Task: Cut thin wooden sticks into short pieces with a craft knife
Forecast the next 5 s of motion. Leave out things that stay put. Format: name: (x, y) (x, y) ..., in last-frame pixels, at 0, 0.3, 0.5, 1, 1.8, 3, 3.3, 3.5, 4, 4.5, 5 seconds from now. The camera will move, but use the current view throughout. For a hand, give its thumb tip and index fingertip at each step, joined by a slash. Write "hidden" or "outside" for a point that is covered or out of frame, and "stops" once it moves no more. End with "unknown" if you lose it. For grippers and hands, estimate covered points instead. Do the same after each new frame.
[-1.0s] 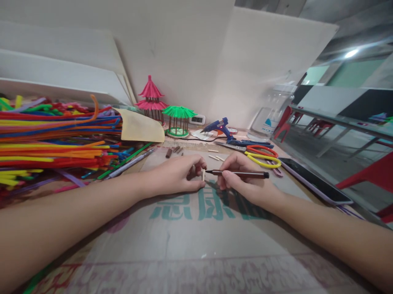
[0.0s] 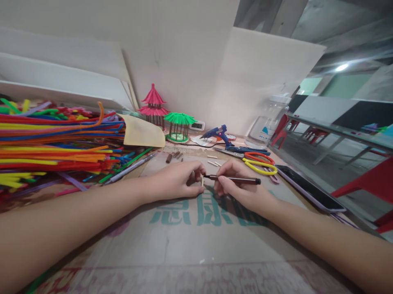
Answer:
brown marker pen: (232, 179) (232, 180) (231, 180) (231, 181) (230, 182) (240, 182) (237, 183) (236, 182) (233, 183) stops
left hand: (202, 189)/(201, 181) (201, 189)/(201, 180) (201, 189)/(200, 180) (201, 189)/(201, 180) (199, 189)/(200, 180) (204, 189)/(204, 179) (204, 189)/(203, 179) (203, 189)/(202, 179) (203, 188)/(202, 180) (203, 183)/(202, 179) (204, 179)/(202, 178)
right hand: (215, 179)/(220, 179) (214, 181)/(220, 181) (214, 181)/(219, 181) (214, 183)/(219, 182) (213, 184)/(218, 183) (223, 180)/(222, 181) (219, 183)/(223, 181) (219, 184)/(222, 182) (216, 186)/(220, 183) stops

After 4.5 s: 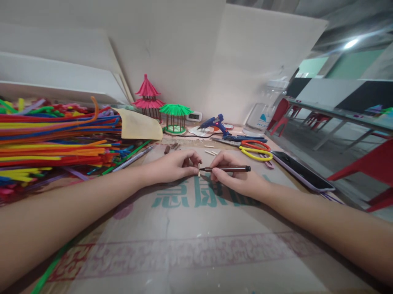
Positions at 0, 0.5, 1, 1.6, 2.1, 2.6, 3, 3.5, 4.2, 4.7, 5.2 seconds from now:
right hand: (212, 173)/(214, 171) (212, 175)/(214, 172) (211, 176)/(213, 174) (211, 176)/(213, 174) (212, 176)/(213, 177) (211, 177)/(212, 177) (213, 177)/(212, 177) (211, 178)/(210, 178) (212, 173)/(209, 172) (211, 173)/(207, 172) (211, 176)/(209, 176)

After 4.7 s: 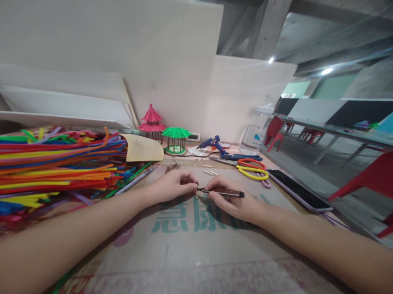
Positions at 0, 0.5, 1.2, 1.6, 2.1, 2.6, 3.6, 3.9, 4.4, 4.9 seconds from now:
short thin wooden stick: (197, 194) (196, 194) (198, 193) (198, 193) (198, 192) (198, 188) stops

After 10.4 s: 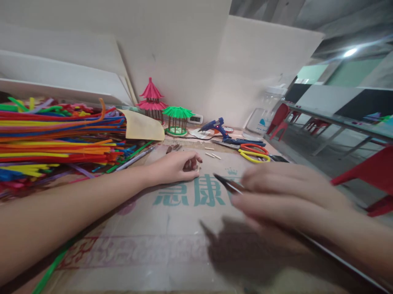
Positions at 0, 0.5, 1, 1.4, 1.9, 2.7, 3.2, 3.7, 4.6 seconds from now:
brown marker pen: (289, 229) (225, 167) (223, 169) (222, 168) (222, 169) (221, 168) (221, 169) (220, 171) (222, 168)
right hand: (248, 214)/(225, 212) (216, 169)/(211, 163) (213, 170)/(211, 168) (212, 170)/(211, 168) (212, 170)/(210, 168) (211, 171)/(209, 169) (211, 171)/(208, 169) (210, 173)/(208, 172) (212, 169)/(209, 166)

